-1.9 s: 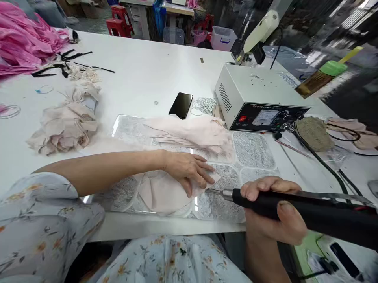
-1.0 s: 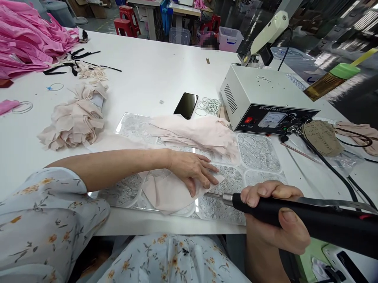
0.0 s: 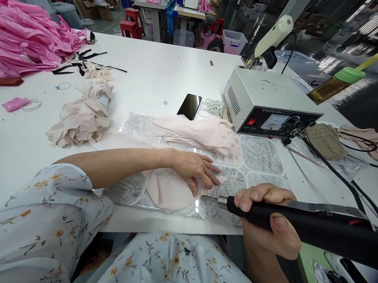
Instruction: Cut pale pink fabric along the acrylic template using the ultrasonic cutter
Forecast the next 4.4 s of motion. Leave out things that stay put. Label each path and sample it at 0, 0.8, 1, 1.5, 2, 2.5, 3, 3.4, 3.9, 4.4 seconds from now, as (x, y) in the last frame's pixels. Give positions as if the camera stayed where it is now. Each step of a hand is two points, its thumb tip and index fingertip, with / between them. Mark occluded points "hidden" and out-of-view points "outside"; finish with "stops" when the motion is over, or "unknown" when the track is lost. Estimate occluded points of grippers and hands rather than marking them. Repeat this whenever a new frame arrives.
black handheld ultrasonic cutter: (307, 224) (328, 227) (335, 229) (342, 246) (311, 218) (301, 209) (297, 206) (295, 207) (297, 205) (311, 195)
pale pink fabric piece: (163, 186) (164, 190) (153, 165) (150, 160) (150, 164) stops
left hand: (194, 195)/(203, 195) (202, 193)/(213, 185) (196, 199)/(198, 188) (178, 195)/(188, 195) (185, 200)/(197, 188) (184, 181)/(203, 180) (184, 178)/(206, 178) (185, 179)/(206, 178) (184, 180)/(206, 178) (185, 180)/(203, 178)
right hand: (277, 215)/(272, 203) (323, 225)/(316, 208) (315, 218)/(314, 201) (327, 240)/(313, 216) (279, 201)/(277, 190) (266, 188)/(267, 180) (261, 189)/(262, 179) (263, 191)/(261, 180) (264, 189)/(263, 177) (273, 180)/(275, 171)

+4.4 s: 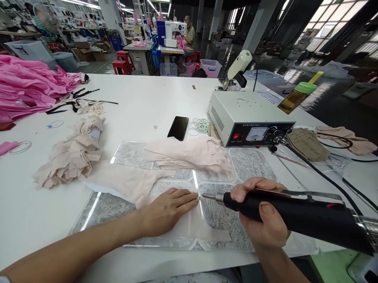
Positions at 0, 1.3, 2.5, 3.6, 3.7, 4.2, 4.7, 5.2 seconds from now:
black handheld ultrasonic cutter: (295, 212) (269, 198) (270, 199) (288, 206) (287, 206) (289, 204) (287, 204) (296, 205)
right hand: (260, 200)/(260, 190) (241, 188)/(243, 181) (243, 188)/(244, 181) (258, 197)/(254, 190) (256, 197)/(253, 190) (259, 199)/(254, 191) (259, 200)/(251, 192) (267, 194)/(267, 184)

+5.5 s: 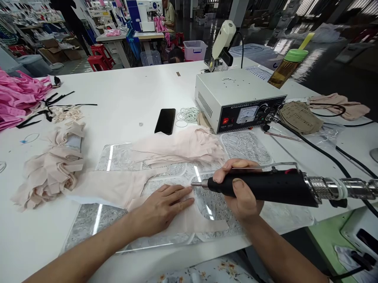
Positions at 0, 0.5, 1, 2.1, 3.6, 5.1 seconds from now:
black handheld ultrasonic cutter: (269, 186) (269, 186) (269, 188) (275, 189) (283, 189) (280, 188)
left hand: (177, 205)/(193, 201) (177, 206)/(196, 195) (182, 209)/(195, 199) (182, 211)/(196, 203) (182, 211)/(197, 204) (184, 210)/(196, 201)
right hand: (233, 178)/(235, 168) (231, 177)/(235, 169) (231, 179)/(235, 171) (242, 180)/(243, 171) (249, 183)/(246, 176) (247, 183)/(244, 174)

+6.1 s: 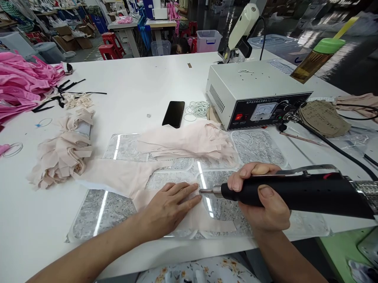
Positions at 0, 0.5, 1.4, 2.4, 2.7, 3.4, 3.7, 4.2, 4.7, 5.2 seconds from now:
black handheld ultrasonic cutter: (300, 193) (317, 198) (315, 199) (305, 203) (301, 203) (307, 205) (306, 206) (310, 207) (340, 243) (335, 243)
pale pink fabric piece: (141, 196) (140, 195) (148, 202) (146, 202) (146, 202) (146, 202) (145, 202) (145, 200) (147, 200) (150, 201)
left hand: (189, 205)/(201, 198) (183, 205)/(198, 197) (199, 221)/(204, 205) (198, 224)/(203, 207) (198, 223)/(203, 207) (195, 218)/(203, 205) (192, 216)/(203, 205) (192, 215)/(202, 204) (186, 223)/(198, 212) (197, 240)/(204, 223)
right hand: (259, 184)/(257, 178) (274, 185)/(271, 176) (273, 196)/(265, 185) (275, 198)/(269, 184) (271, 198)/(264, 185) (271, 197)/(266, 187) (268, 199)/(264, 189) (261, 197)/(261, 191) (316, 232)/(300, 214) (308, 233)/(294, 217)

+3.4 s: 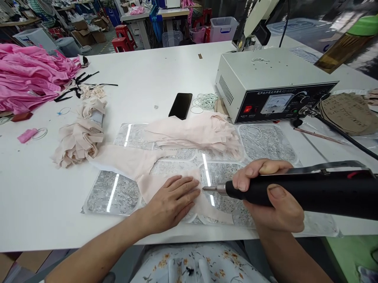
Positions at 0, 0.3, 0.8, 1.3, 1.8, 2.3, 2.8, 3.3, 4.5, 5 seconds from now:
black handheld ultrasonic cutter: (305, 192) (304, 193) (308, 193) (334, 228) (330, 229) (324, 229) (322, 232) (324, 241) (306, 224) (308, 246)
left hand: (194, 203)/(203, 193) (191, 202)/(202, 192) (191, 201)/(201, 191) (185, 206)/(196, 198) (194, 223)/(202, 209) (194, 223)/(201, 209) (196, 230)/(202, 208) (196, 233)/(202, 211) (197, 236)/(201, 213) (197, 237)/(201, 212)
right hand: (268, 184)/(265, 175) (265, 185)/(262, 176) (258, 183)/(259, 177) (311, 217)/(296, 200) (303, 219)/(290, 203) (305, 224)/(291, 209) (306, 228)/(290, 213) (309, 243)/(292, 222) (261, 205)/(264, 188) (317, 251)/(299, 228)

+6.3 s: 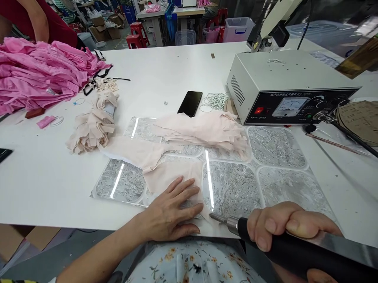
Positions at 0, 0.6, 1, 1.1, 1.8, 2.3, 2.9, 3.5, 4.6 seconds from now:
black handheld ultrasonic cutter: (313, 255) (307, 214) (305, 211) (307, 212) (315, 236) (311, 248) (307, 244) (309, 245) (315, 219)
right hand: (326, 274)/(305, 242) (252, 195)/(260, 180) (254, 191)/(262, 178) (254, 192)/(263, 178) (302, 230)/(289, 211) (303, 250)/(291, 229) (306, 253)/(294, 231) (287, 244)/(284, 226) (273, 200)/(275, 188)

